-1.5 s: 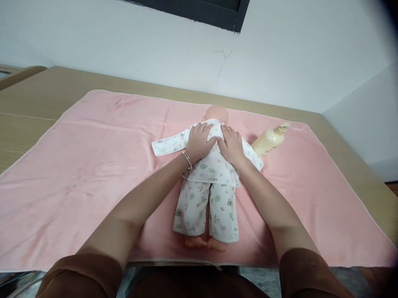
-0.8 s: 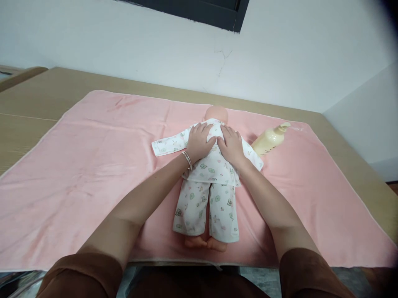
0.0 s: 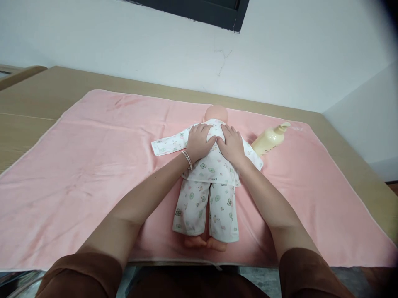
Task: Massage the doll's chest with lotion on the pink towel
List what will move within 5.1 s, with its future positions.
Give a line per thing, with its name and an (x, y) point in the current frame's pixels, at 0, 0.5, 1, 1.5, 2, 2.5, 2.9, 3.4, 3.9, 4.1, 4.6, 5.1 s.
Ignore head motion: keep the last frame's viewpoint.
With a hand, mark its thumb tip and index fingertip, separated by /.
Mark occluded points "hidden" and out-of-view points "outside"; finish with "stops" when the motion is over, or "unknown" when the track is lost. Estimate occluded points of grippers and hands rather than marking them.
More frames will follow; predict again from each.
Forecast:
right hand: (219, 137)/(220, 126) (219, 137)/(220, 126) (219, 137)/(220, 131) (220, 137)/(218, 131) (220, 137)/(217, 130) (220, 137)/(218, 126) (220, 136)/(219, 134) (220, 136)/(219, 128) stops

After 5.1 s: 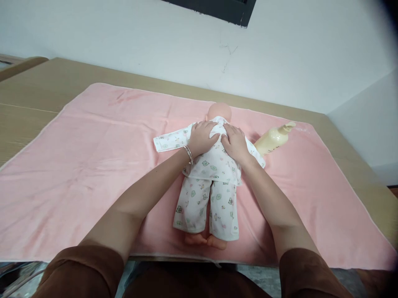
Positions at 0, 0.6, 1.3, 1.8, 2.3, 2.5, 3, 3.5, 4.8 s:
left hand: (217, 134)/(219, 124) (216, 133)/(215, 127) (216, 133)/(217, 126) (217, 133)/(217, 129) (216, 133)/(216, 130) (216, 133)/(216, 125) (216, 133)/(215, 132) (216, 131)/(214, 122) (216, 128)/(213, 119)
right hand: (224, 136)/(220, 125) (223, 136)/(222, 127) (224, 136)/(220, 126) (225, 136)/(220, 128) (223, 135)/(219, 130) (223, 136)/(221, 124) (224, 135)/(221, 129) (235, 129)/(232, 123) (219, 138)/(216, 127)

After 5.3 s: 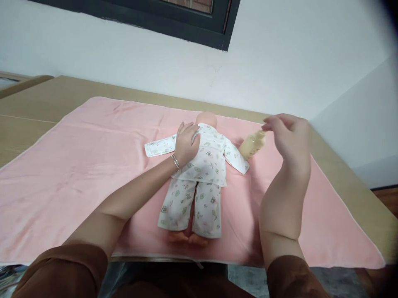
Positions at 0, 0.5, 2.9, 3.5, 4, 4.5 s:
left hand: (200, 135)/(203, 128) (241, 130)/(247, 130) (192, 99)/(223, 102) (228, 128)/(242, 130) (190, 110)/(219, 106) (202, 113)/(233, 126)

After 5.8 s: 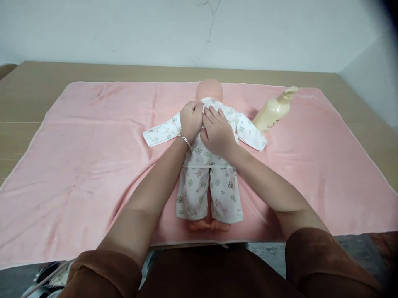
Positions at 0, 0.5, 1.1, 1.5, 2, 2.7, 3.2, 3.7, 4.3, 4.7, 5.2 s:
left hand: (201, 102)/(204, 112) (204, 99)/(204, 111) (205, 104)/(206, 108) (212, 110)/(207, 107) (207, 112)/(210, 114) (208, 113)/(208, 105) (208, 115)/(207, 106) (212, 110)/(209, 111) (213, 110)/(210, 104) stops
right hand: (202, 128)/(197, 113) (202, 125)/(197, 108) (209, 115)/(203, 107) (213, 110)/(214, 101) (213, 115)/(211, 107) (215, 113)/(212, 106) (212, 114)/(211, 109) (211, 115)/(210, 114) (213, 111)/(213, 103) stops

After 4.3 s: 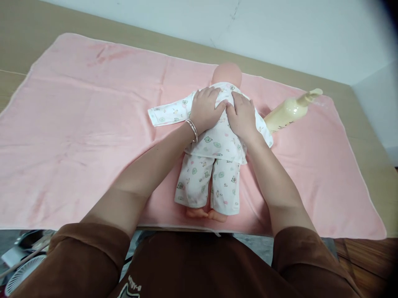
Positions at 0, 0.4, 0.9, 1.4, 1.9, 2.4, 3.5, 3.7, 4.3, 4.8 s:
left hand: (228, 100)/(225, 92) (227, 99)/(225, 92) (227, 100)/(225, 92) (226, 101)/(220, 97) (226, 100)/(224, 96) (230, 100)/(220, 100) (223, 99)/(223, 95) (223, 98)/(222, 99) (223, 99)/(221, 91) (224, 99)/(223, 90)
right hand: (227, 100)/(227, 92) (228, 101)/(227, 91) (227, 102)/(229, 93) (227, 104)/(226, 96) (228, 104)/(225, 95) (230, 103)/(225, 101) (228, 103)/(227, 94) (228, 102)/(228, 101) (227, 103)/(228, 92) (227, 103)/(228, 92)

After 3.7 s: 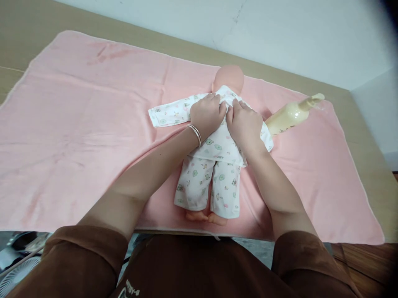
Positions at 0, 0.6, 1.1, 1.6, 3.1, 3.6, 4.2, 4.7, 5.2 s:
left hand: (226, 101)/(224, 102) (225, 102)/(223, 93) (226, 102)/(225, 93) (226, 103)/(226, 93) (224, 103)/(225, 92) (225, 103)/(225, 94) (221, 103)/(221, 102) (222, 103)/(223, 96) (227, 102)/(225, 93)
right hand: (231, 104)/(230, 103) (229, 105)/(230, 94) (229, 105)/(230, 94) (230, 105)/(230, 94) (229, 109)/(229, 92) (231, 108)/(230, 95) (235, 111)/(232, 106) (232, 108)/(233, 96) (231, 109)/(232, 94)

